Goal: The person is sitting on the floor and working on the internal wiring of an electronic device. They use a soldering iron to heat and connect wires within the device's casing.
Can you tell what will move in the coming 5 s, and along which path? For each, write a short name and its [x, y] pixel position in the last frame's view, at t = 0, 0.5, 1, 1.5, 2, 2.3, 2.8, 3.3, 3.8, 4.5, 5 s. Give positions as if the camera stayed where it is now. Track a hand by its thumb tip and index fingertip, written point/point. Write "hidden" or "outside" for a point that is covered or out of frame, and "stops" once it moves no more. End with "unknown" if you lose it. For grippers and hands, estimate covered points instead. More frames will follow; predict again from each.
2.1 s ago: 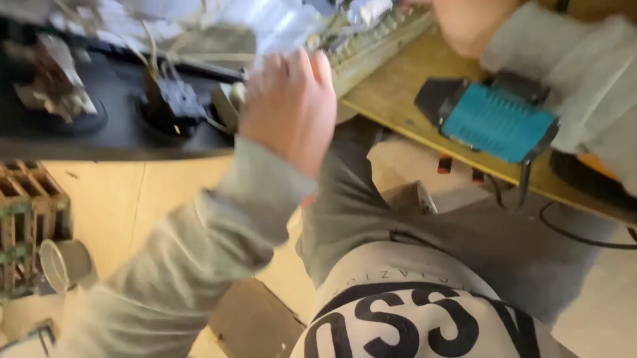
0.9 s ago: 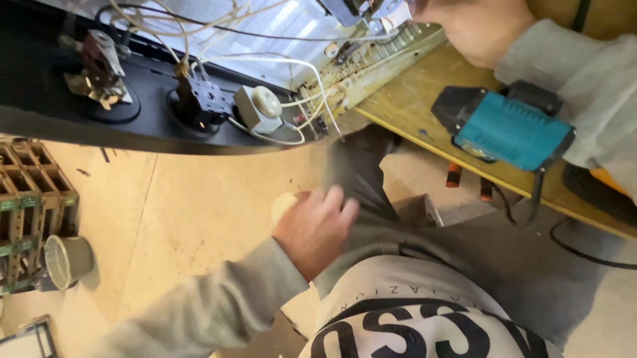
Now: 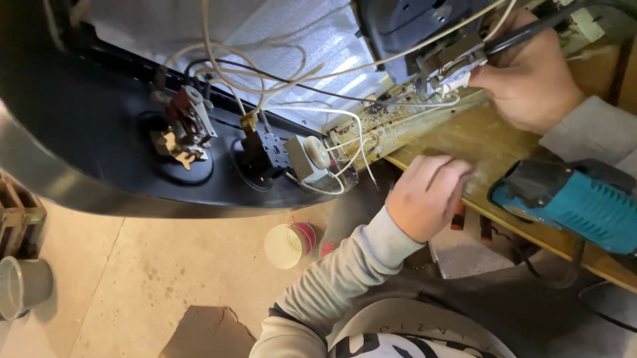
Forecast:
black corded soldering iron: [518, 36] [531, 35] [494, 34] [520, 24] [516, 26] [523, 23] [506, 30] [507, 33] [512, 33] [512, 30] [515, 28]
white insulated wire: [343, 112] [343, 112] [324, 100] [334, 52] [345, 55] [327, 53] [322, 63] [326, 66] [323, 68] [311, 72] [309, 76]
left hand: [459, 177]/[464, 163] [442, 214]/[461, 189] [376, 138]/[366, 138] [367, 121]/[360, 114] [379, 95]/[367, 96] [366, 96]/[357, 90] [368, 98]/[358, 102] [361, 104]/[355, 104] [361, 105]/[353, 105] [358, 119]/[353, 115] [360, 119]/[354, 116]
right hand: [459, 71]/[472, 51] [477, 73]/[484, 33] [451, 65]/[477, 43] [473, 51]/[499, 25] [468, 54]/[492, 32] [467, 57]/[498, 26] [467, 49]/[480, 33] [470, 53]/[469, 41] [471, 52]/[479, 38] [470, 52]/[475, 37] [466, 54]/[489, 34]

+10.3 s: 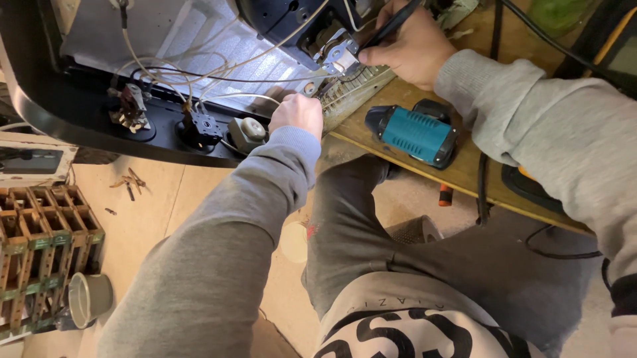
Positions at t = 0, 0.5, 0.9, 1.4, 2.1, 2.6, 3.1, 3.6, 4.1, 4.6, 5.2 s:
black corded soldering iron: [393, 25] [400, 16] [402, 14] [400, 19] stops

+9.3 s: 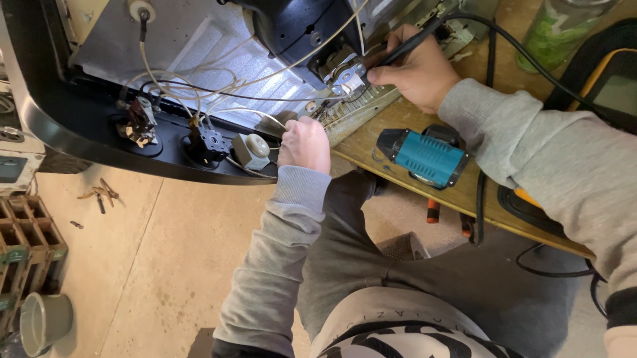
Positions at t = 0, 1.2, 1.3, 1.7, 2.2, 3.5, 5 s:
white insulated wire: [265, 114] [272, 101] [271, 103] [267, 106] [267, 105] [267, 109] [267, 111]

